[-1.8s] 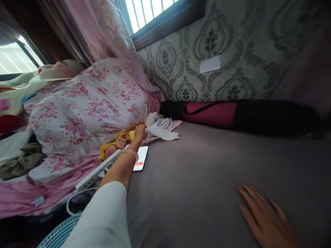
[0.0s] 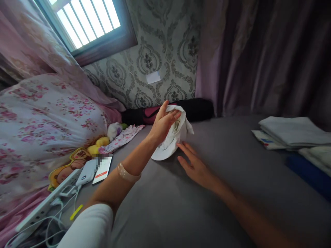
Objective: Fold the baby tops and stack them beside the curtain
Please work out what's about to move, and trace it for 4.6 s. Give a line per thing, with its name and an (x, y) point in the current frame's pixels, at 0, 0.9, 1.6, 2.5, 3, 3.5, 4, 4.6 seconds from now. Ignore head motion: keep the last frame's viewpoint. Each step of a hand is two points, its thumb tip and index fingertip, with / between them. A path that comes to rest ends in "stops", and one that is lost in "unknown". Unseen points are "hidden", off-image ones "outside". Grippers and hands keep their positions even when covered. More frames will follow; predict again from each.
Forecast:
white baby top with bear print: (173, 134) (199, 144) (208, 153) (178, 139) (178, 145) (188, 137) (177, 131) (181, 140)
left hand: (174, 118)/(168, 98) (179, 132)/(176, 129) (179, 141)/(175, 144) (148, 115)/(149, 115) (144, 104)/(143, 109) (154, 113)/(153, 115) (153, 110)/(153, 113) (158, 109)/(157, 111)
right hand: (180, 157)/(177, 145) (220, 130)/(223, 126) (227, 134)/(226, 134) (213, 112)/(208, 110) (206, 103)/(208, 108) (204, 106)/(207, 109) (195, 104)/(198, 108) (197, 107)/(199, 109)

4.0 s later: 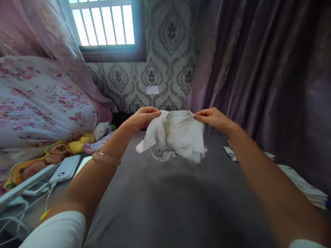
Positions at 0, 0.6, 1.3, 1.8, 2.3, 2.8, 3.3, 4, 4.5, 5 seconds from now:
white baby top with bear print: (176, 135) (176, 143) (178, 137) (175, 143) (171, 174) (172, 176) (172, 170) (172, 172) (171, 172) (173, 168)
left hand: (162, 116)/(159, 118) (164, 116)/(161, 118) (159, 115)/(158, 115) (147, 119)/(148, 115) (154, 139)/(155, 139) (160, 145)/(159, 147) (160, 143)/(159, 145) (165, 144)/(164, 145) (165, 143)/(164, 144) (177, 145)/(179, 147)
right hand: (192, 117)/(193, 120) (192, 119)/(192, 122) (197, 113)/(195, 114) (206, 120)/(201, 116) (190, 140)/(188, 140) (187, 148)/(186, 149) (184, 145)/(184, 147) (180, 145)/(178, 145) (179, 144)/(177, 145) (205, 148)/(204, 151)

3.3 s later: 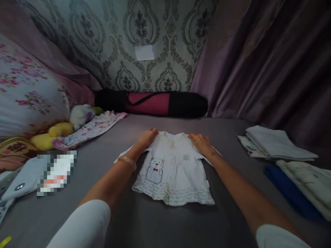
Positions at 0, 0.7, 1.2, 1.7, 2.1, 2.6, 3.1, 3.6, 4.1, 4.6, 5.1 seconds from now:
left hand: (158, 133)/(156, 134) (164, 133)/(163, 134) (164, 132)/(163, 133) (180, 136)/(182, 137) (193, 143)/(197, 142) (194, 142)/(196, 140) (194, 141)/(195, 138) (192, 135)/(193, 136) (193, 135)/(193, 136) (193, 135)/(192, 134) (218, 158)/(212, 157)
right hand: (190, 136)/(188, 137) (183, 134)/(181, 133) (182, 134)/(180, 134) (217, 140)/(215, 145) (216, 155)/(220, 158) (224, 152)/(227, 156) (234, 149)/(232, 150) (235, 150)/(229, 148) (235, 149)/(235, 149) (240, 152)/(238, 153) (236, 155)/(239, 152)

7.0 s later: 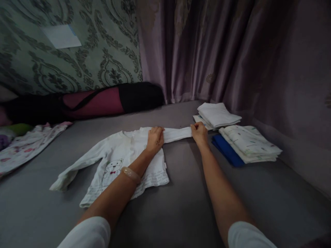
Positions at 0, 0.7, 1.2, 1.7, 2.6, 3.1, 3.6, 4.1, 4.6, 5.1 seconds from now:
white baby top with bear print: (131, 160) (131, 161) (129, 162) (129, 162) (129, 162) (120, 165) (117, 166) (123, 162) (121, 163) (125, 161)
left hand: (163, 133)/(166, 133) (160, 131)/(159, 126) (152, 137)/(151, 129) (153, 136)/(152, 130) (72, 163)/(70, 165) (82, 164)/(83, 168) (67, 176)/(64, 175) (53, 156)/(58, 156) (51, 155)/(54, 158) (57, 154)/(55, 156)
right hand: (192, 125)/(192, 126) (197, 131)/(193, 129) (152, 136)/(151, 131) (177, 135)/(178, 130) (154, 129)/(152, 126) (111, 140)/(110, 138) (111, 141)/(110, 138) (105, 143)/(108, 137) (103, 144)/(109, 136) (103, 145)/(107, 136)

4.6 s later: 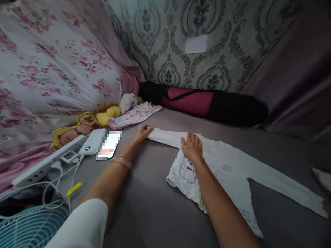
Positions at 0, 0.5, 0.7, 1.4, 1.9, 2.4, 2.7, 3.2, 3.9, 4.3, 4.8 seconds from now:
left hand: (153, 128)/(152, 129) (153, 128)/(152, 128) (153, 129)/(152, 130) (180, 143)/(181, 137) (166, 139)/(164, 131) (171, 143)/(172, 138) (175, 136)/(174, 137) (196, 134)/(196, 134) (188, 132)/(188, 133) (172, 182)/(170, 174) (174, 177)/(173, 171)
right hand: (183, 139)/(188, 133) (183, 139)/(187, 132) (183, 139)/(186, 133) (185, 140)/(185, 133) (185, 139)/(190, 133) (193, 142)/(192, 136) (229, 147)/(225, 143) (227, 145)/(225, 144) (241, 151)/(236, 147) (259, 207)/(255, 211) (251, 228)/(249, 206)

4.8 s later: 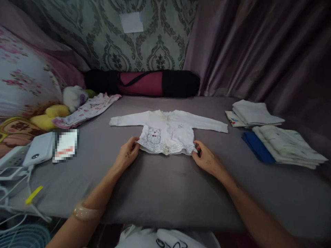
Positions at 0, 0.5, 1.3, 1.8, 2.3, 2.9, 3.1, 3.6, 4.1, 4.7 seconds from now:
left hand: (140, 144)/(141, 142) (138, 146)/(139, 142) (136, 150)/(141, 145) (140, 137)/(140, 139) (141, 140)/(139, 143) (137, 142)/(134, 150) (138, 142)/(131, 151) (162, 156)/(162, 149) (164, 150)/(163, 151) (164, 150)/(165, 151)
right hand: (194, 152)/(193, 142) (199, 153)/(194, 144) (202, 157)/(195, 153) (155, 125)/(154, 127) (146, 123)/(145, 124) (147, 121)/(144, 122) (146, 121)/(145, 122) (170, 156)/(168, 147) (174, 154)/(169, 149) (174, 135)/(174, 137)

